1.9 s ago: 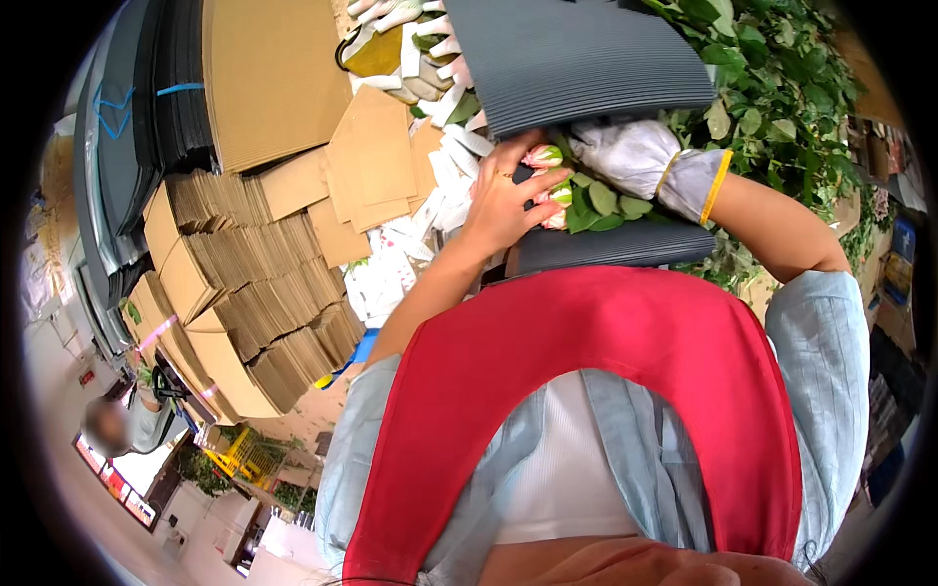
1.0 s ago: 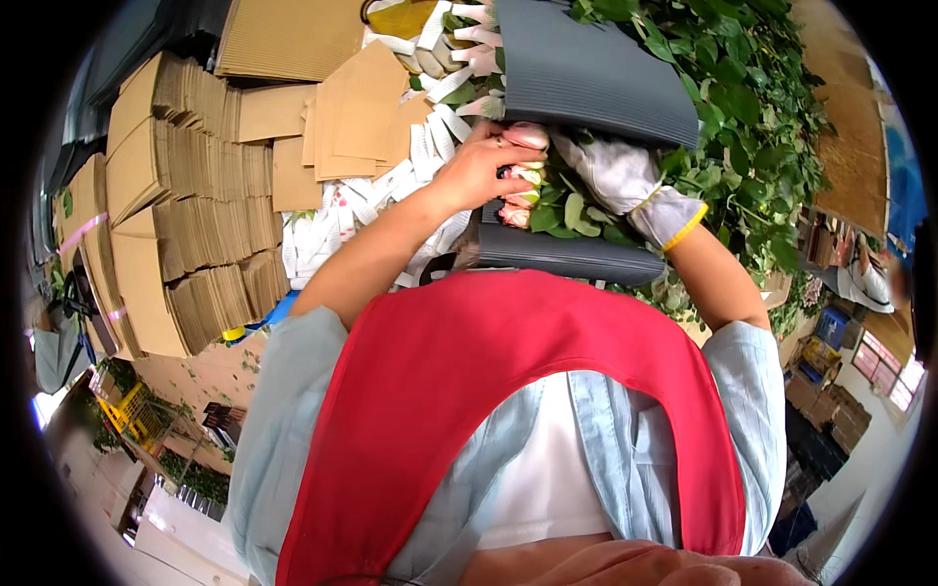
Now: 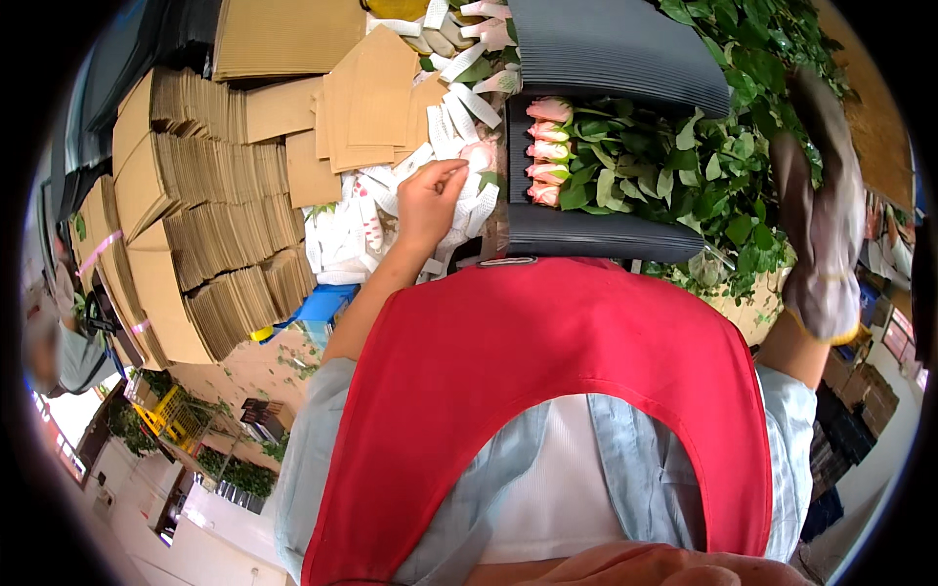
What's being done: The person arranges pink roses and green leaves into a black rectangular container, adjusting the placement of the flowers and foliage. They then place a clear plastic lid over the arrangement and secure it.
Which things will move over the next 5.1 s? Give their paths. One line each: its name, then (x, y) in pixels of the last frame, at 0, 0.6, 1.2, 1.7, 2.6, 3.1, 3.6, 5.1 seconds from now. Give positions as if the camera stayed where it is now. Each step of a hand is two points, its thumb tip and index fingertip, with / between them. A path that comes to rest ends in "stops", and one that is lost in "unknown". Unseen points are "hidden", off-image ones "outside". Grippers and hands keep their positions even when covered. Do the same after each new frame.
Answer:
black corrugated wrapping sheet: (608, 95) (613, 153) (602, 151) (594, 151) (612, 145) stops
small brown cardboard piece: (375, 91) (375, 91) (375, 91) (358, 114) (571, 150) (565, 155) (573, 144) (573, 144)
left hand: (467, 174)/(464, 164) (510, 180)/(543, 164) (503, 204)/(523, 195) (515, 223)/(531, 197) (508, 216)/(531, 200) (533, 214)/(561, 151) (538, 193)/(574, 126) (613, 178)/(631, 147)
right hand: (796, 134)/(800, 71) (688, 149)/(669, 120) (595, 195)/(559, 149) (400, 111)/(392, 93) (592, 174)/(605, 182) (689, 25)/outside unknown

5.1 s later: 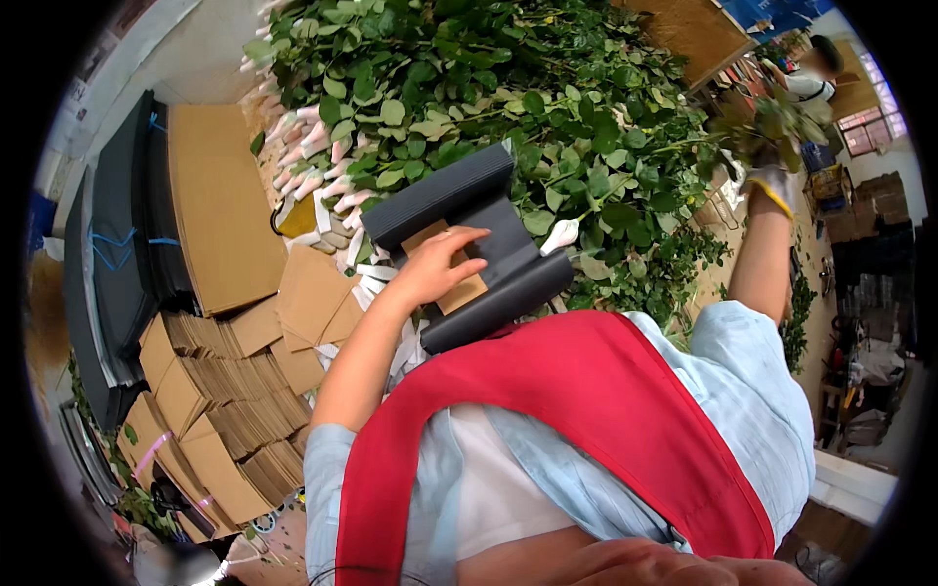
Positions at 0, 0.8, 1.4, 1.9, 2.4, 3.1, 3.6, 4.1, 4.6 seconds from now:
single pink rose: (623, 205) (599, 202) (497, 278) (482, 277) (474, 273) stops
leafy rose stems with netted buds: hidden hidden hidden hidden (358, 25) (321, 0) (394, 57) (405, 102) outside
left hand: (482, 265)/(484, 235) (434, 302)/(443, 291) (439, 313)/(445, 297) (448, 318)/(448, 295) (454, 326)/(459, 306) (461, 325)/(464, 301) (467, 321)/(466, 299) (455, 329)/(457, 305) (456, 327)/(456, 304)
right hand: (761, 98)/(762, 73) (633, 166)/(630, 160) (567, 235)/(548, 221) (594, 237)/(588, 230) (390, 41)/(388, 19) outside (472, 26)/(466, 23) (472, 89)/(459, 75) outside

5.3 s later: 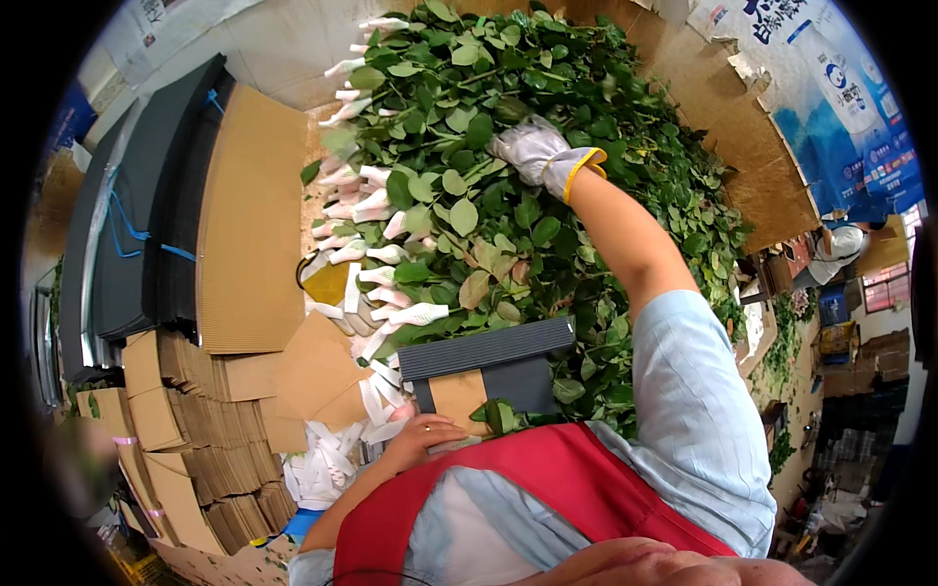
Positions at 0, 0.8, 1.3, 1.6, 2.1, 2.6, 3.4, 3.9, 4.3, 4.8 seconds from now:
bunch of pink roses: (432, 139) (405, 312) (454, 296) (450, 320) (445, 349) (843, 199) (812, 151) (511, 246) (699, 148) (529, 252)
left hand: (454, 452)/(465, 435) (302, 290)/(357, 260) (425, 350)/(413, 305) (367, 303)/(373, 278) (343, 267)/(356, 261) (338, 249)/(340, 231) (389, 225)/(395, 220) (400, 250)/(400, 239) (388, 220)/(390, 197) (400, 286)/(397, 277)
right hand: (527, 159)/(501, 149) (563, 222)/(503, 155) (423, 284)/(419, 229) unknown

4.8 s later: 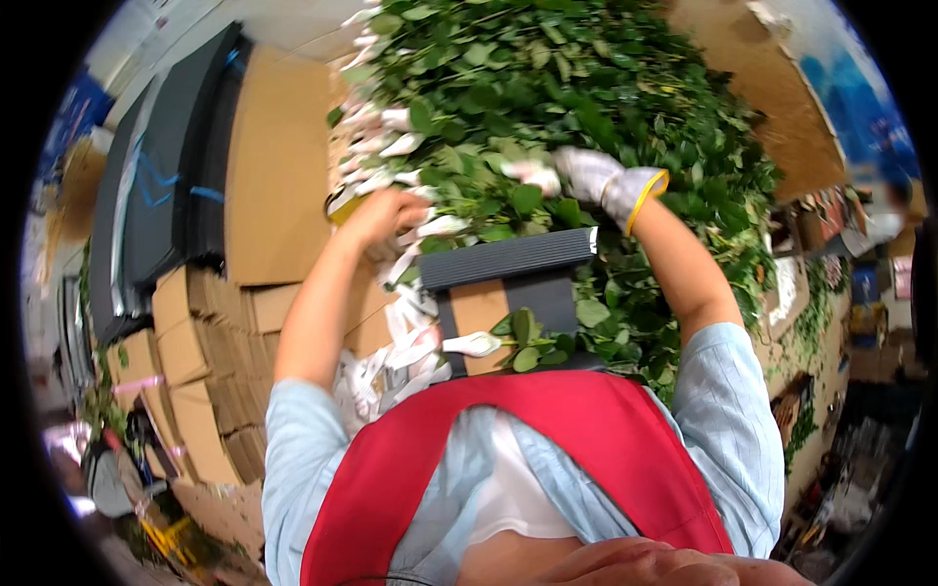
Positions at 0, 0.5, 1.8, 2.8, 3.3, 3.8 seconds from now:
bunch of pink roses: (550, 179) (806, 96) (665, 174) (855, 198) (526, 260) (509, 330)
left hand: (423, 215)/(421, 208) (420, 117)/(419, 89) (409, 152)/(412, 141) (476, 188)/(479, 160) (451, 260)/(452, 236) (458, 413)/(442, 384)
right hand: (549, 160)/(555, 153) (817, 51)/(809, 27) (663, 161)/(620, 139) (840, 163)/(851, 135) (512, 264)/(484, 209) (510, 314)/(491, 288)

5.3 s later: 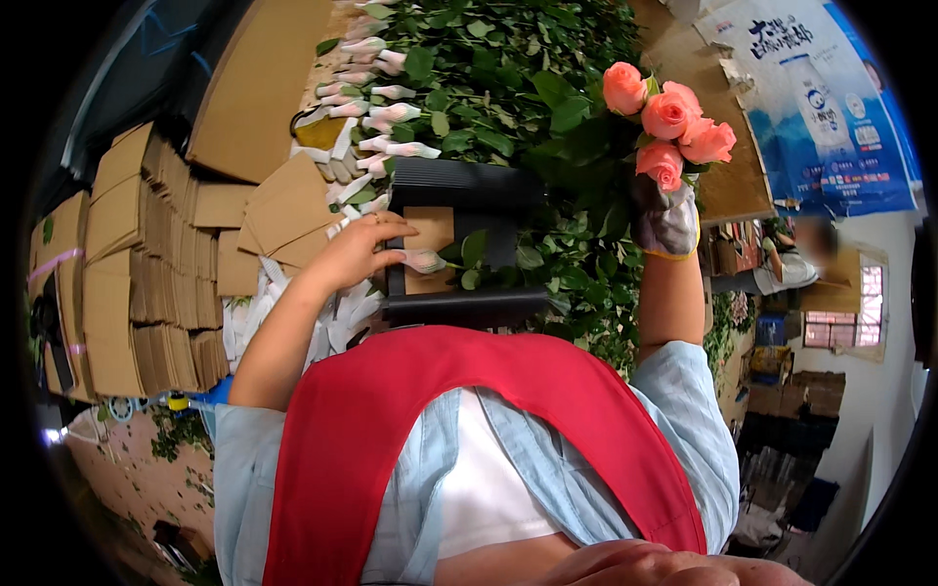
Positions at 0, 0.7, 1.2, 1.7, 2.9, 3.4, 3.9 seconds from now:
single pink rose: (456, 265) (442, 269) (413, 284) (413, 284) (433, 286) stops
bunch of pink roses: (663, 125) (486, 235) (466, 266) (466, 272) (450, 247) (459, 247) (440, 259)
left hand: (399, 259)/(410, 232) (410, 270)/(419, 262) (342, 285)/(349, 269) (337, 293)/(347, 266) (422, 303)/(432, 273) stops
right hand: (662, 117)/(629, 90) (501, 251)/(504, 231) (479, 288)/(478, 272) (482, 290)/(474, 265) (464, 256)/(458, 229) (465, 264)/(455, 244) (465, 267)/(447, 234)

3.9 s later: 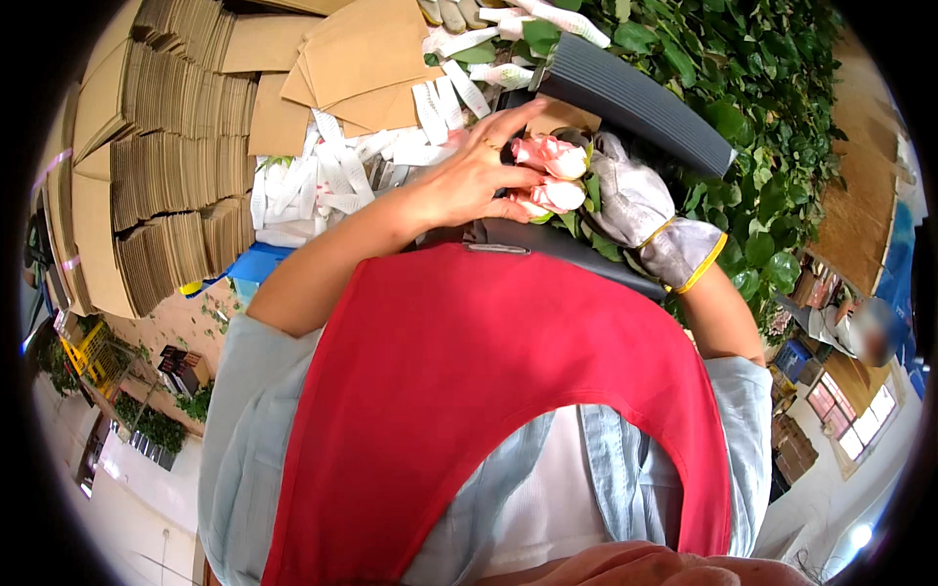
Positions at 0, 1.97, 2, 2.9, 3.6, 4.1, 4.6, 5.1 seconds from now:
black corrugated wrapping sheet: (608, 154) (608, 154) (608, 154) (598, 227) (584, 188) (595, 157) (586, 169) (606, 165)
bunch of pink roses: (561, 173) (560, 147) (561, 146) (572, 137) hidden hidden hidden hidden
small brown cardboard piece: (363, 48) (363, 48) (363, 48) (363, 48) (363, 48) (620, 215) (564, 162) (558, 170)
left hand: (525, 220)/(537, 184) (540, 171)/(564, 138) (539, 172)/(563, 139) (446, 168)/(456, 155) (537, 104)/(539, 80) (539, 86)/(537, 73) (540, 86)/(523, 75) (526, 212)/(583, 125)
right hand: (587, 192)/(580, 143) (616, 151)/(596, 113) (615, 149)/(596, 113) (592, 349)/(581, 325) (431, 101)/(425, 90) (653, 185)/(641, 170) (585, 159)/(599, 165) (598, 205)/(616, 212)

